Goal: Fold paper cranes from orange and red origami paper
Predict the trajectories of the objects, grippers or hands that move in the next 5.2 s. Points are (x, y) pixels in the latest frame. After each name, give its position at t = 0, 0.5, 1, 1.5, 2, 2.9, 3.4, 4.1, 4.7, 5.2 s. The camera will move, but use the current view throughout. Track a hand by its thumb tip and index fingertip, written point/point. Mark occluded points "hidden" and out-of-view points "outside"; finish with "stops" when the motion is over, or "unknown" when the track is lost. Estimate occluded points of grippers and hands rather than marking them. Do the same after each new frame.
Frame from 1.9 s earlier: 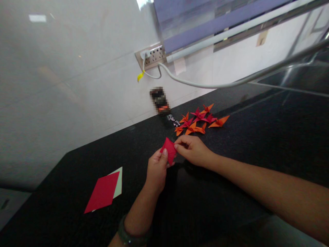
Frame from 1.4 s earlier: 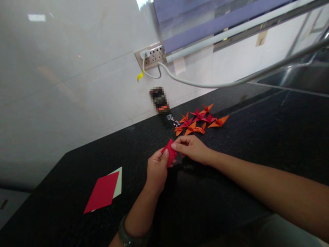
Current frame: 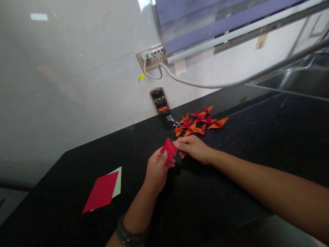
left hand: (170, 150)/(170, 146) (170, 150)/(170, 146) (170, 151)/(170, 145) (171, 151)/(171, 145) (172, 152)/(173, 146) (172, 151)/(170, 144) (174, 152)/(174, 145) (175, 154)/(177, 147) (174, 152)/(175, 145) (166, 147)/(173, 148)
right hand: (173, 144)/(173, 151) (173, 145)/(173, 150) (172, 146)/(173, 150) (174, 145)/(175, 149) (180, 148)/(175, 147) (174, 148)/(177, 150) (173, 150)/(175, 151) (172, 155)/(170, 155) (172, 155)/(171, 161) (172, 155)/(170, 160)

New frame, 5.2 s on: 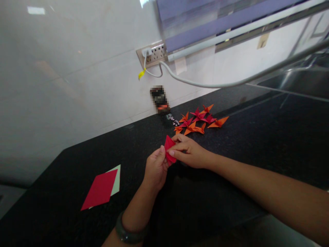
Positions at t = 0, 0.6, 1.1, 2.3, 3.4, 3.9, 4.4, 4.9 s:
partly folded red origami paper: (170, 149) (170, 151) (171, 153) (175, 157) (173, 155) (170, 153) stops
left hand: (166, 146)/(173, 146) (168, 147)/(170, 149) (168, 148)/(172, 151) (176, 154)/(176, 158) (172, 150)/(172, 152) stops
right hand: (171, 154)/(169, 159) (172, 143)/(175, 143) (170, 151)/(174, 152) (174, 147)/(176, 152) (172, 147)/(174, 151) (174, 152)/(172, 152) (173, 151)/(172, 152) (177, 150)/(172, 153)

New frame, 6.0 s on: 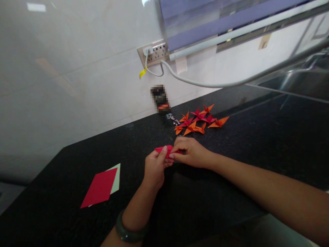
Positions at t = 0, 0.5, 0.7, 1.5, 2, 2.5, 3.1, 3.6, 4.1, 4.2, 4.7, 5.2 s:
partly folded red origami paper: (168, 152) (173, 155) (173, 155) (173, 156) (173, 157) (175, 160) (175, 161) (175, 160) (174, 153) stops
left hand: (168, 146)/(170, 150) (172, 149)/(174, 152) (172, 149)/(174, 153) (171, 148)/(173, 155) (172, 149)/(174, 156) (175, 150)/(176, 157) (175, 152)/(176, 157) (175, 151)/(175, 156) (172, 149)/(174, 153) (172, 149)/(174, 154) (170, 148)/(173, 157) (169, 147)/(172, 155)
right hand: (171, 155)/(172, 157) (173, 146)/(176, 151) (173, 146)/(176, 153) (173, 150)/(178, 154) (172, 150)/(179, 157) (170, 153)/(180, 159) (171, 154)/(181, 159) (173, 152)/(181, 160) (174, 147)/(178, 154) (174, 146)/(178, 153) (175, 150)/(178, 155) (170, 154)/(176, 158)

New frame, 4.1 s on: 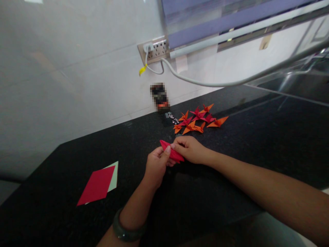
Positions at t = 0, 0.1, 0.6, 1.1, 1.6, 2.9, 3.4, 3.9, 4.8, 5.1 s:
left hand: (171, 147)/(172, 152) (171, 147)/(173, 152) (169, 146)/(172, 155) (168, 146)/(171, 154) (170, 147)/(172, 152) (181, 156)/(177, 150) (176, 150)/(175, 154) (170, 148)/(162, 146) (171, 148)/(167, 147) (174, 150)/(167, 144)
right hand: (173, 145)/(177, 153) (173, 144)/(177, 152) (173, 148)/(177, 153) (168, 152)/(175, 157) (171, 148)/(180, 154) (172, 143)/(177, 149) (172, 141)/(178, 147) (171, 146)/(173, 142) (171, 149)/(172, 150) (173, 145)/(173, 141)

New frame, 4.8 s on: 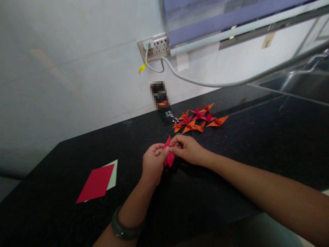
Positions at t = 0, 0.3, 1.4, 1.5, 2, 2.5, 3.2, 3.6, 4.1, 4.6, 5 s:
left hand: (170, 148)/(166, 146) (173, 149)/(166, 143) (167, 146)/(159, 144) (167, 146)/(160, 144) (170, 148)/(163, 143) (170, 148)/(169, 147) (170, 149)/(172, 150) stops
right hand: (170, 149)/(171, 149) (172, 144)/(172, 141) (172, 144)/(170, 143) (172, 145)/(171, 141) (172, 144)/(171, 141) (172, 147)/(172, 148) (173, 150)/(174, 153) (174, 149)/(174, 153) (171, 151)/(167, 152) (170, 153)/(169, 156) (170, 149)/(171, 153)

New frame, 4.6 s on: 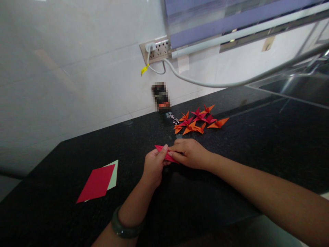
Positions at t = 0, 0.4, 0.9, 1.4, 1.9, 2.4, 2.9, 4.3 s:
left hand: (168, 146)/(171, 151) (170, 148)/(172, 152) (170, 148)/(172, 153) (169, 149)/(170, 154) (169, 153)/(169, 156) (169, 152)/(169, 156) (168, 152)/(168, 156) (169, 148)/(171, 153)

